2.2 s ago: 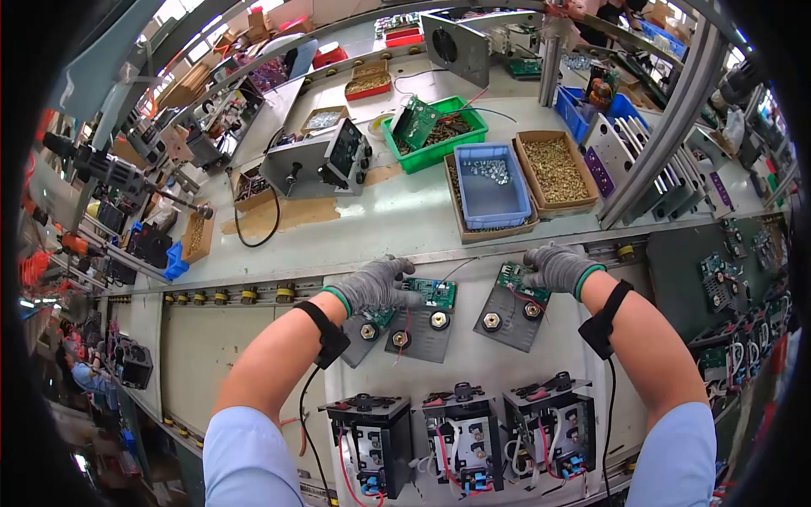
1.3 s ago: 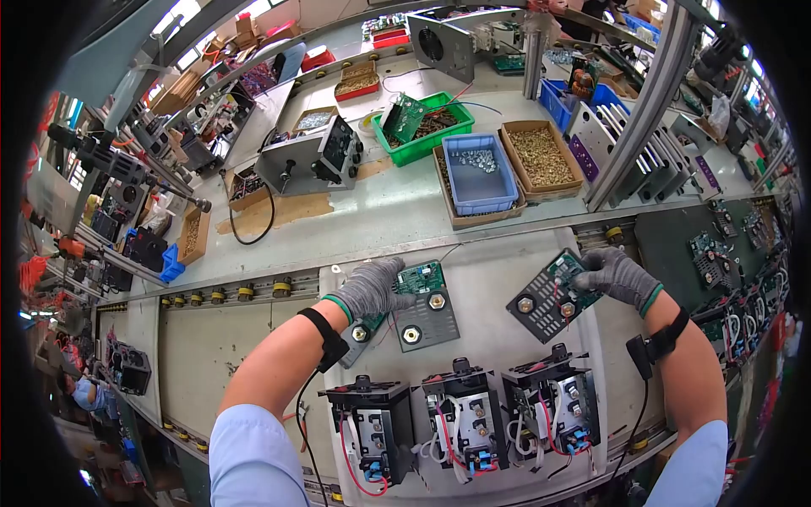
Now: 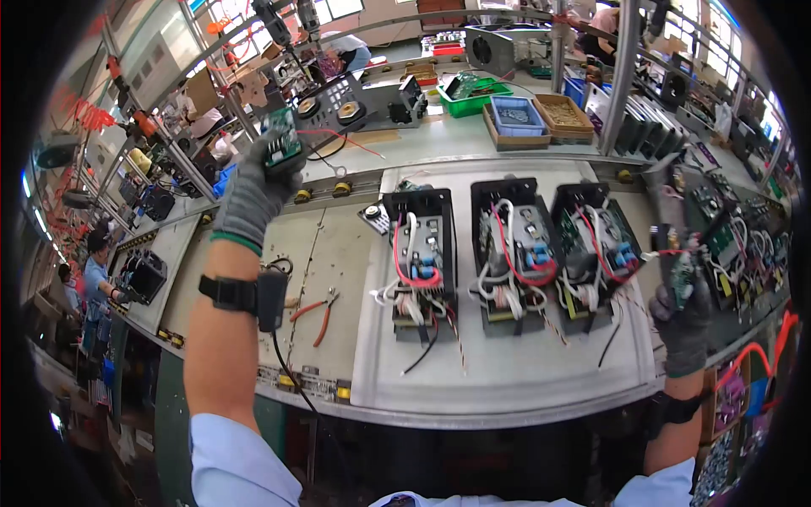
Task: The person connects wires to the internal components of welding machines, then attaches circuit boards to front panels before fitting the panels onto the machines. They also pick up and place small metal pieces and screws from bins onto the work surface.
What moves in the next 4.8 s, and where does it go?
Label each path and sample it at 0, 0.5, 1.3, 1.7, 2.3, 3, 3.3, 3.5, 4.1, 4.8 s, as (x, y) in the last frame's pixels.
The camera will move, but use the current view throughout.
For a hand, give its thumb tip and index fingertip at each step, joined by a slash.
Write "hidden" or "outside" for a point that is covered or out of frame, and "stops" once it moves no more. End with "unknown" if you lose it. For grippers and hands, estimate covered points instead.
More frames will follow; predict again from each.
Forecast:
black front panel with green circuit board: (670, 234) (598, 381) (610, 324) (606, 331) stops
black front panel with green circuit board: (317, 118) (487, 406) (536, 348) (540, 356) stops
black front panel with green circuit board: (376, 217) (376, 217) (376, 217) (376, 217) (376, 217) (376, 217) (376, 217) (389, 214) (321, 245) (425, 359)
left hand: (274, 128)/(286, 137) (484, 437)/(482, 424) (549, 376)/(548, 372) (447, 410)/(442, 397) (494, 419)/(483, 387) (431, 321)/(403, 298) (404, 282)/(390, 275) (377, 215)/(375, 228) (271, 230)/(278, 229) (429, 328)/(416, 317)
right hand: (700, 276)/(681, 266) (622, 410)/(617, 401) (624, 351)/(622, 347) (624, 355)/(615, 355) (645, 341)/(633, 328) (594, 424)/(601, 425) (572, 418)/(579, 417) stops

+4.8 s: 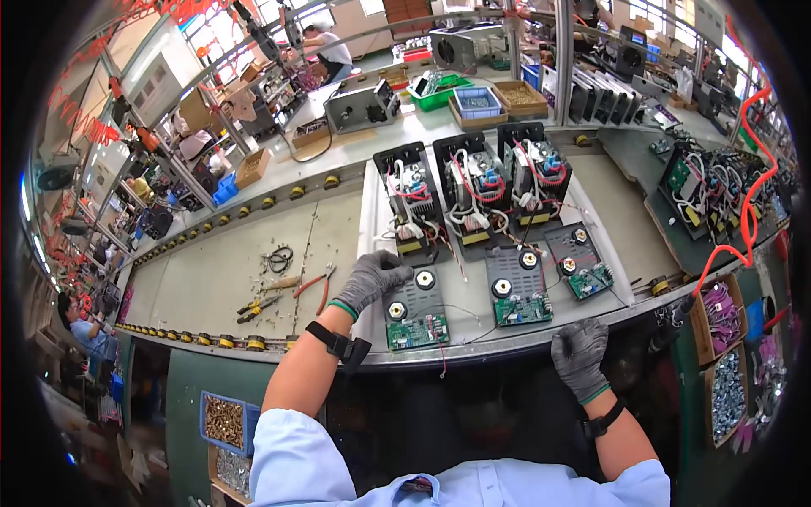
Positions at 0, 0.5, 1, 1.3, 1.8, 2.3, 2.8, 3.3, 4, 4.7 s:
purple-sleeved metal strip: hidden hidden hidden hidden hidden hidden hidden hidden (720, 363) (684, 389)
purple-sleeved metal strip: hidden hidden hidden hidden hidden hidden (751, 327) (706, 341) (697, 349) (667, 385)
purple-sleeved metal strip: hidden hidden hidden hidden hidden hidden (749, 326) (702, 338) (691, 346) (661, 382)
left hand: (413, 269)/(402, 267) (381, 351)/(366, 335) (374, 352)/(356, 337) (441, 390)/(425, 365) (611, 428)/(622, 414) (668, 420)/(674, 406) (750, 318)/(750, 339) (706, 354)/(697, 362) (697, 358)/(692, 371) (670, 397)/(658, 405)
right hand: (559, 339)/(564, 337) (566, 345)/(573, 346) (735, 387)/(740, 380) (731, 314)/(728, 304) (725, 314)/(724, 307) (741, 300)/(738, 293) (746, 352)/(752, 341) (723, 337)/(723, 324) (733, 365)/(735, 362) (725, 404)/(742, 383)

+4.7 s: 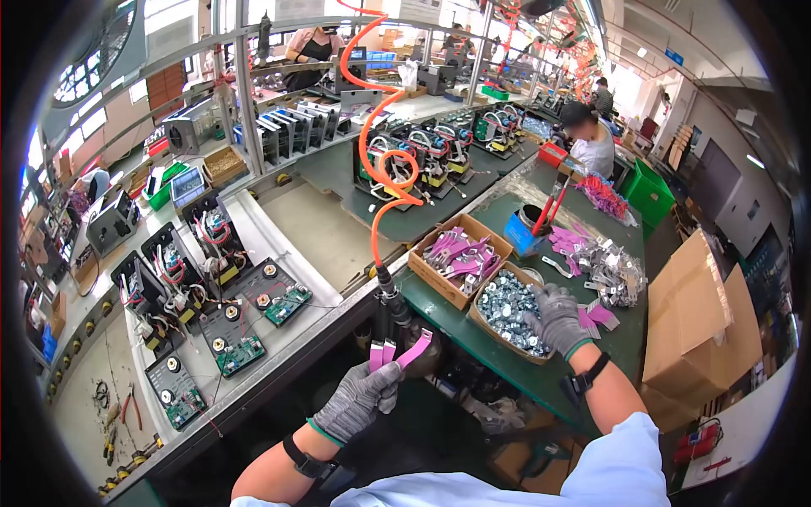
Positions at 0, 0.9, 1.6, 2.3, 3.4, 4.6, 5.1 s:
purple-sleeved metal strip: (414, 349) (239, 422) (159, 422) (128, 409) (147, 396) hidden hidden
purple-sleeved metal strip: (388, 355) (222, 427) (144, 439) (117, 418) (134, 362) (126, 365) (128, 367)
purple-sleeved metal strip: (376, 356) (215, 434) (138, 443) (113, 424) (132, 362) (125, 366) (127, 367)
left hand: (396, 364)/(397, 375) (230, 449)/(242, 449) (154, 446)/(165, 453) (123, 422)/(121, 416) (137, 379)/(136, 371) (132, 378)/(128, 365) (132, 377)/(130, 368)
right hand: (529, 318)/(537, 289) (503, 308)/(507, 300) (560, 269)/(552, 278) (545, 307)/(540, 293) (156, 393)/(157, 383) stops

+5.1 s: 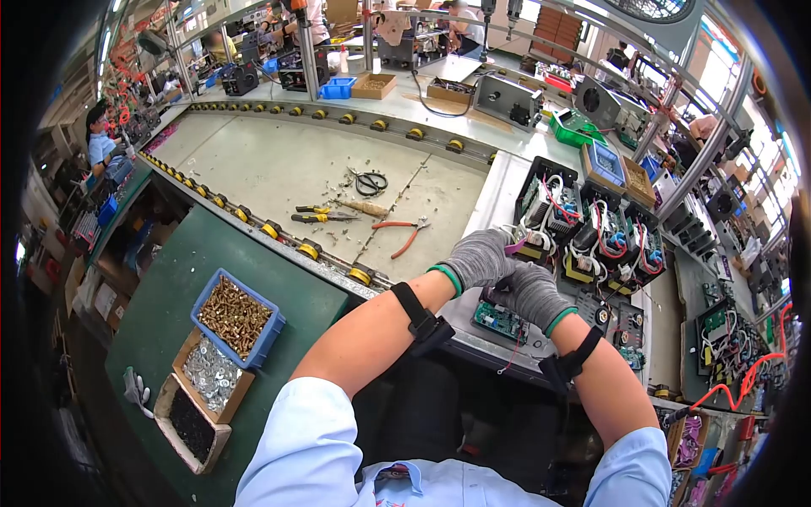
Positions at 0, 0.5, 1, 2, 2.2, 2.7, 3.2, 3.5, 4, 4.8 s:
black front panel with green circuit board: (503, 309) (505, 308) (506, 308) (508, 308) (495, 302) (490, 298) (488, 297) (489, 297) (491, 297) (504, 294)
purple-sleeved metal strip: (512, 250) (512, 249) (515, 249) (514, 251) (503, 245) (499, 237) (499, 236) (496, 237) (494, 236) (615, 267)
purple-sleeved metal strip: (511, 248) (511, 248) (514, 247) (513, 250) (502, 243) (498, 236) (498, 235) (495, 236) (493, 235) (604, 260)
left hand: (513, 266)/(507, 250) (516, 266)/(503, 252) (517, 265)/(505, 253) (514, 267)/(503, 256) (504, 259)/(494, 248) (495, 253)/(486, 243) (492, 249)/(484, 243) (492, 250)/(484, 241) (493, 251)/(484, 241) (607, 274)/(596, 266)
right hand: (494, 296)/(498, 284) (488, 297)/(493, 282) (494, 293)/(494, 282) (499, 298)/(509, 292) (488, 290)/(495, 283) (479, 286)/(486, 278) (472, 285)/(481, 274) (474, 287)/(482, 274) (473, 288)/(484, 278) (617, 273)/(603, 280)

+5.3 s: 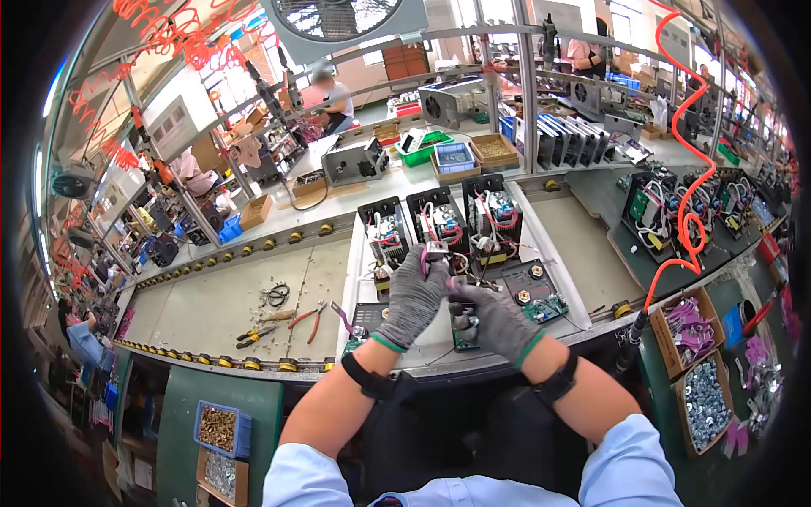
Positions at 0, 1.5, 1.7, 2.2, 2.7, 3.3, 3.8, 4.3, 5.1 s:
purple-sleeved metal strip: (424, 260) (448, 270) (448, 269) (446, 267) (448, 268) (450, 268) (451, 269) (422, 256) (520, 278)
left hand: (442, 262)/(440, 256) (451, 282)/(442, 276) (450, 281)/(441, 276) (448, 283)/(440, 278) (449, 283)/(440, 278) (449, 282)/(441, 278) (450, 286)/(444, 277) (445, 273)/(437, 260) (522, 280)/(517, 270)
right hand: (461, 284)/(456, 296) (457, 318)/(460, 307) (461, 315)/(466, 302) (455, 319)/(466, 303) (452, 320)/(460, 307) (459, 316)/(464, 304) (456, 322)/(448, 290) (480, 290)/(480, 279) (577, 264)/(575, 269)

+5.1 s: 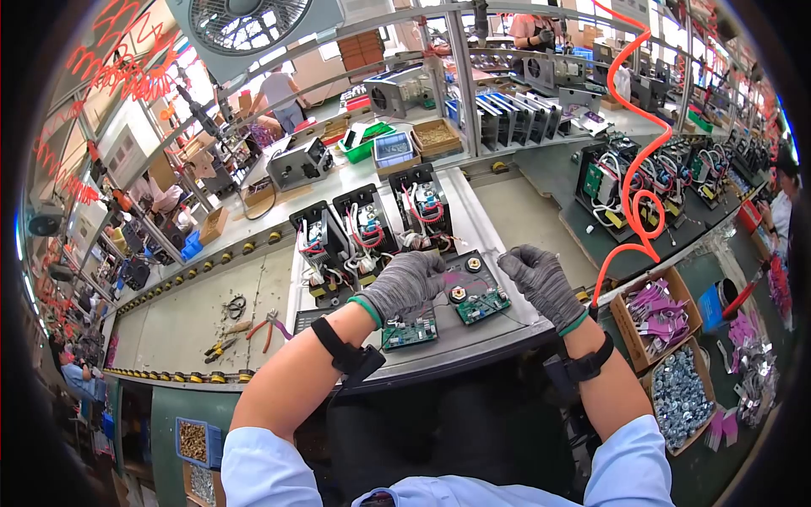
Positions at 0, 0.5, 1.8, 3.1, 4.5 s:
purple-sleeved metal strip: (442, 278) (451, 293) (444, 284) hidden hidden
left hand: (442, 280)/(439, 268) (451, 283)/(447, 286) (446, 274)/(447, 272) (446, 256)/(443, 256) (453, 259)/(451, 257)
right hand: (500, 260)/(503, 264) (484, 283)/(486, 280) (456, 288)/(457, 282) (458, 287)/(458, 280) (460, 285)/(462, 276)

